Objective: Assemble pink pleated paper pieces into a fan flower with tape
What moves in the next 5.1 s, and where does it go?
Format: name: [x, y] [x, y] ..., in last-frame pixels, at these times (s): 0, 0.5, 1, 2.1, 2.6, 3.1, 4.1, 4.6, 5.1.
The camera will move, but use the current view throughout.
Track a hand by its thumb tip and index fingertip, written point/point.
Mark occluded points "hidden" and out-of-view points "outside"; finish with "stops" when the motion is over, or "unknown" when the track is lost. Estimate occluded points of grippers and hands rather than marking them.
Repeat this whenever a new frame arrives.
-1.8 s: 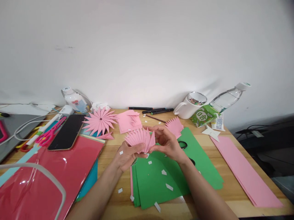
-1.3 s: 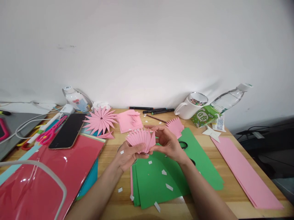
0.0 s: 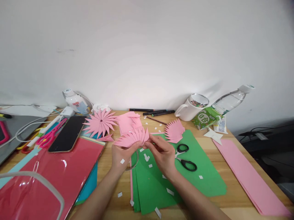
pink pleated paper fan: [133, 138] [134, 136] [134, 136] [136, 141] [138, 142] [137, 139] [140, 159] [140, 160] [142, 161]
left hand: [142, 142]/[139, 138] [143, 142]/[139, 139] [143, 139]/[139, 141] [144, 144]/[141, 144] [147, 149]/[144, 144] [147, 146]/[143, 144] [136, 155]/[144, 147] [135, 154]/[144, 148] [135, 156]/[145, 149]
right hand: [147, 143]/[146, 134] [145, 145]/[145, 135] [144, 144]/[146, 133] [143, 151]/[141, 142] [144, 155]/[143, 137] [148, 151]/[152, 133] [148, 152]/[147, 143] [147, 151]/[144, 141] [147, 152]/[144, 143]

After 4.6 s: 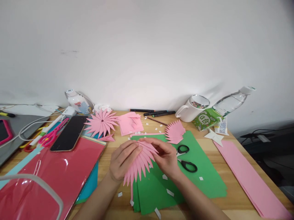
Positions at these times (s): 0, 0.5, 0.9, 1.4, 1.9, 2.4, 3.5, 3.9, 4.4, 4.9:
pink pleated paper fan: [140, 159] [142, 161] [134, 140] [134, 137] [134, 137] [134, 136] [138, 141] [139, 139] [137, 137] [136, 138]
left hand: [136, 154]/[144, 148] [136, 156]/[145, 149] [142, 144]/[140, 145] [145, 143]/[139, 145] [144, 142]/[138, 140] [143, 142]/[137, 140] [148, 149]/[145, 143] [149, 150]/[147, 146] [147, 144]/[146, 145] [146, 145]/[144, 147]
right hand: [148, 151]/[145, 141] [148, 152]/[144, 143] [144, 148]/[145, 142] [142, 149]/[145, 147] [142, 144]/[143, 145] [142, 145]/[144, 147] [147, 142]/[150, 145] [147, 143]/[149, 142] [146, 151]/[148, 128] [145, 148]/[144, 134]

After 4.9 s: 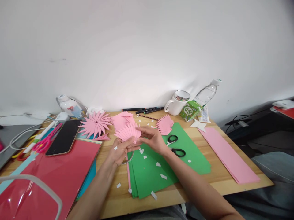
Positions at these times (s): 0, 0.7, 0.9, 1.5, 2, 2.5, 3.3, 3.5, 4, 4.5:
black-handled scissors: [172, 146] [172, 146] [172, 146] [167, 147] [173, 142] [178, 148] [169, 158] stops
left hand: [137, 138]/[137, 140] [139, 138]/[139, 139] [139, 137]/[139, 141] [135, 133]/[135, 135] [138, 136]/[138, 139] [140, 137]/[139, 140] [138, 137]/[138, 140] [136, 136]/[138, 141] [139, 138]/[140, 139] [131, 131]/[136, 138]
right hand: [137, 141]/[135, 129] [137, 141]/[141, 135] [136, 141]/[140, 137] [163, 147]/[161, 149] [161, 146]/[160, 150] [157, 143]/[157, 146] [155, 140]/[155, 143] [151, 146]/[153, 140] [156, 141]/[163, 156] [161, 180]/[151, 177]

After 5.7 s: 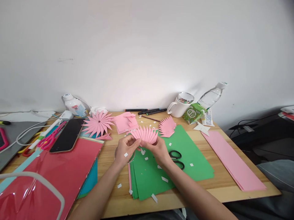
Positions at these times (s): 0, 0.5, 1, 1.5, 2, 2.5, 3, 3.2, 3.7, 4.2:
pink pleated paper fan: [145, 135] [139, 134] [136, 132] [135, 132] [124, 127] [124, 128] [125, 128] [125, 128] [124, 128] [117, 128]
pink pleated paper fan: [167, 127] [167, 127] [166, 128] [169, 124] [152, 119] [150, 122] [148, 123] [148, 123] [147, 123] [139, 127]
left hand: [145, 141]/[141, 142] [141, 140]/[139, 141] [136, 136]/[136, 138] [136, 136]/[134, 139] [130, 134]/[127, 132] [132, 133]/[127, 132] [134, 134]/[128, 126] [136, 135]/[129, 125] [132, 132]/[127, 129] [128, 131]/[124, 131]
right hand: [142, 142]/[144, 138] [159, 129]/[156, 124] [173, 137]/[165, 124] [175, 129]/[170, 123] [153, 124]/[153, 123] [148, 130]/[150, 127] [145, 132]/[147, 128] [145, 132]/[147, 128] [147, 131]/[147, 133] [141, 135]/[140, 132]

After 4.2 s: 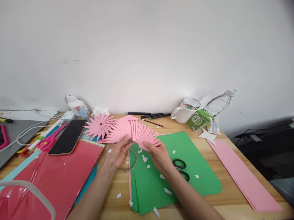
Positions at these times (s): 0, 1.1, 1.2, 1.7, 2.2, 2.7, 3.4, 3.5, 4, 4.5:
pink pleated paper fan: [119, 132] [128, 136] [129, 136] [132, 137] [133, 138] stops
pink pleated paper fan: [144, 134] [149, 150] [149, 150] [151, 152] [151, 152] [152, 153] [151, 156] [151, 155] [151, 153] [151, 152]
left hand: [131, 136]/[126, 135] [137, 140]/[133, 134] [138, 140]/[134, 133] [142, 143]/[136, 141] [143, 143]/[137, 138] [143, 143]/[137, 144] [143, 144]/[138, 144] [144, 144]/[138, 145] [145, 143]/[138, 141] [145, 144]/[139, 146]
right hand: [144, 141]/[144, 138] [145, 150]/[146, 144] [145, 150]/[146, 143] [144, 150]/[145, 143] [144, 150]/[146, 144] [145, 151]/[146, 145] [145, 149]/[145, 146] [145, 150]/[146, 145] stops

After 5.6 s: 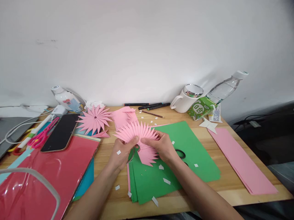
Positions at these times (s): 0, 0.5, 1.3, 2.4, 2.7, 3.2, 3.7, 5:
pink pleated paper fan: [129, 131] [131, 130] [133, 126] [137, 160] [136, 145] [135, 147] [134, 133] [130, 133]
pink pleated paper fan: [148, 145] [148, 146] [146, 145] [153, 140] [156, 135] [154, 136] [154, 133] [152, 135]
left hand: [140, 136]/[137, 140] [140, 136]/[136, 146] [137, 133]/[137, 132] [135, 134]/[139, 140] [127, 126]/[138, 133] [134, 135]/[131, 130] [139, 136]/[135, 131] [140, 135]/[133, 127]
right hand: [142, 142]/[143, 135] [143, 141]/[144, 135] [145, 135]/[145, 132] [150, 135]/[151, 134] [155, 128]/[157, 127] [152, 130]/[156, 130] [154, 128]/[158, 128] [149, 134]/[153, 128]

